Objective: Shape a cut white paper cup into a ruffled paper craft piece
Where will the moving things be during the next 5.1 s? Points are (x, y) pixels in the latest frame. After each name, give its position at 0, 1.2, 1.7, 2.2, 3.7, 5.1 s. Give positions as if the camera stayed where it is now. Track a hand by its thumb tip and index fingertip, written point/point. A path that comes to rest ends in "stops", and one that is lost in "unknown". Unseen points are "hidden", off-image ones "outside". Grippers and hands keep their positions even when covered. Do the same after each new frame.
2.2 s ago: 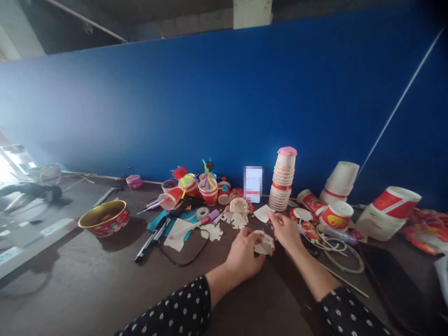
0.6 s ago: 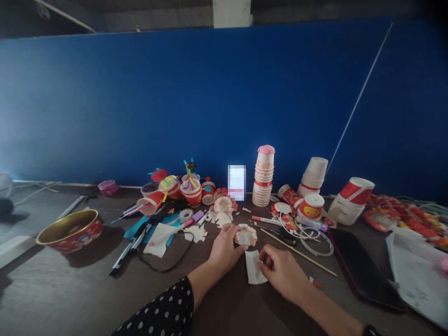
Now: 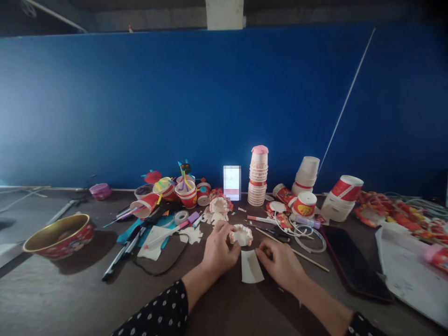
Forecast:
white paper piece cut from a cup: (251, 267) (265, 273) (261, 273) stops
white marker pen: (261, 219) (261, 215) (253, 238) (262, 246) hidden hidden
orange marker cap: (251, 217) (254, 212) (245, 235) hidden hidden hidden
left hand: (234, 243)/(237, 233) (266, 284)/(264, 278) (245, 242)/(246, 228) (240, 234)/(242, 230) (254, 254)/(250, 256) (252, 254)/(247, 256)
right hand: (258, 249)/(260, 256) (266, 219)/(264, 217) (254, 241)/(253, 241) (254, 236)/(255, 249) (248, 253)/(249, 258) (248, 253)/(252, 259)

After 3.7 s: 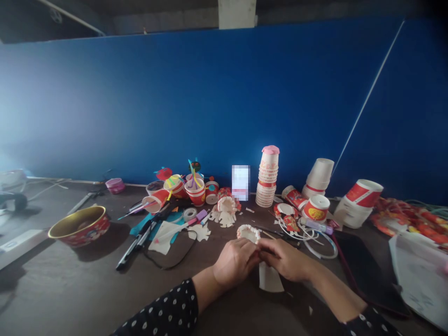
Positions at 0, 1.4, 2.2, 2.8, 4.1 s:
white marker pen: hidden hidden hidden (293, 222) (286, 238)
red ruffled paper cup piece: (288, 222) (288, 222) (288, 222) (286, 220) (275, 216)
left hand: (263, 255)/(259, 257) (260, 255)/(255, 257) (257, 256)/(259, 257) (228, 224)/(231, 221) (223, 221)/(223, 216)
right hand: (257, 254)/(258, 260) (257, 254)/(260, 261) (258, 258)/(258, 255) (288, 224)/(294, 218) (287, 240)/(277, 237)

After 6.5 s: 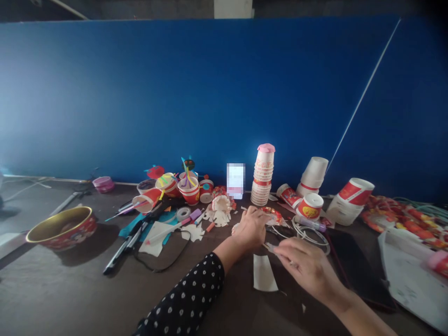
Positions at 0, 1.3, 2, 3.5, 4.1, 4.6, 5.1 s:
white marker pen: (286, 259) (280, 298) (283, 297) (286, 293) (286, 293) (300, 261) (288, 245)
small white paper figure cutout: (270, 247) (261, 275) (261, 276) (264, 277) (264, 277) (275, 238) (276, 237)
left hand: (262, 226)/(272, 221) (257, 294)/(257, 286) (256, 296)/(255, 289) (262, 283)/(259, 284) (261, 283)/(262, 282) (250, 237)/(255, 236) (263, 218)/(257, 212)
right hand: (283, 254)/(274, 253) (274, 288)/(262, 288) (273, 293)/(268, 294) (275, 299)/(270, 293) (274, 292)/(274, 298) (288, 251)/(280, 248) (278, 242)/(286, 252)

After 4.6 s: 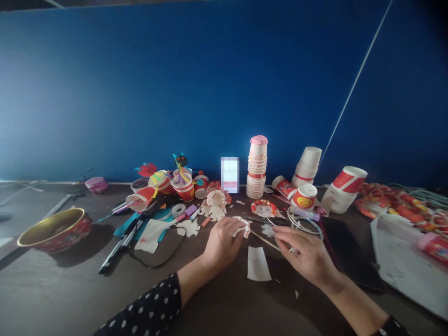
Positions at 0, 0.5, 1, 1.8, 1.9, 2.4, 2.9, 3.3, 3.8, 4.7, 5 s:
white marker pen: (292, 249) (282, 235) (281, 232) (287, 222) (286, 222) (286, 222) (287, 221) (290, 219) (289, 218) (287, 222) (292, 219)
red ruffled paper cup piece: (264, 208) (266, 208) (269, 210) (269, 201) (269, 200) (269, 200) (274, 203) (277, 203) (275, 202) (269, 201) (274, 205)
small white paper figure cutout: (268, 229) (270, 228) (270, 224) (274, 219) (273, 219) (274, 219) (275, 226) (283, 227) (283, 227) (274, 221) (276, 219)
left hand: (244, 228)/(249, 228) (259, 210)/(252, 204) (259, 210)/(258, 203) (272, 206)/(266, 204) (273, 207)/(266, 204) (274, 207)/(265, 205) (272, 211)/(273, 201) (279, 211)/(276, 206) (278, 212)/(276, 204) (269, 210)/(267, 203) (264, 200)/(262, 192)
right hand: (281, 240)/(273, 237) (273, 233)/(280, 242) (275, 232)/(274, 224) (278, 220)/(278, 224) (278, 219)/(277, 223) (278, 219)/(279, 223) (276, 216)/(276, 220) (282, 214)/(280, 219) (281, 216)/(279, 220) (279, 222)/(280, 227) (283, 218)/(285, 224)

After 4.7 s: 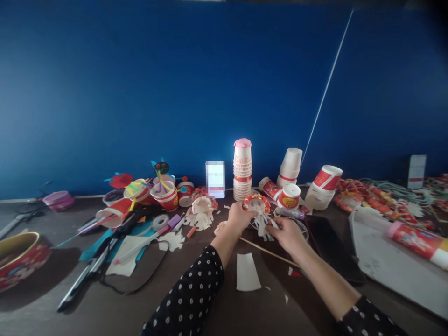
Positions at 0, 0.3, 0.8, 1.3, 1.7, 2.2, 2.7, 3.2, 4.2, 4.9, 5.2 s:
white marker pen: (274, 224) (279, 220) (277, 217) (280, 238) (270, 250) (265, 250) (262, 249) (262, 249) (262, 252) stops
left hand: (256, 214)/(254, 207) (251, 204)/(248, 195) (256, 238)/(258, 243) (270, 330)/(257, 286) outside/(258, 285) outside/(256, 289) outside/(256, 287) outside/(256, 288) outside/(257, 288) outside/(256, 289) outside/(256, 292)
right hand: (267, 225)/(267, 230) (270, 220)/(272, 226) (273, 220)/(270, 211) (271, 227)/(265, 217) (253, 245)/(249, 250) (249, 249)/(252, 257) (248, 249)/(252, 258) (248, 250)/(252, 259) (247, 253)/(252, 261) (246, 256)/(251, 264) (246, 258)/(253, 265)

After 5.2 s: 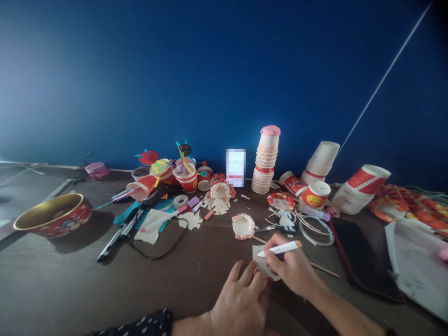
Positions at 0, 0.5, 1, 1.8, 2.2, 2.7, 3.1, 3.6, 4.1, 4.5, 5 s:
white marker pen: (280, 249) (280, 250) (288, 244) (285, 245) (286, 245) (286, 245) (286, 246) (287, 245) stops
right hand: (264, 249)/(269, 257) (265, 252)/(270, 259) (271, 241)/(274, 250) (269, 242)/(272, 249) (270, 241)/(272, 249) (270, 242)/(272, 250) (270, 243)/(273, 251) (271, 244)/(275, 252) (273, 244)/(277, 252) stops

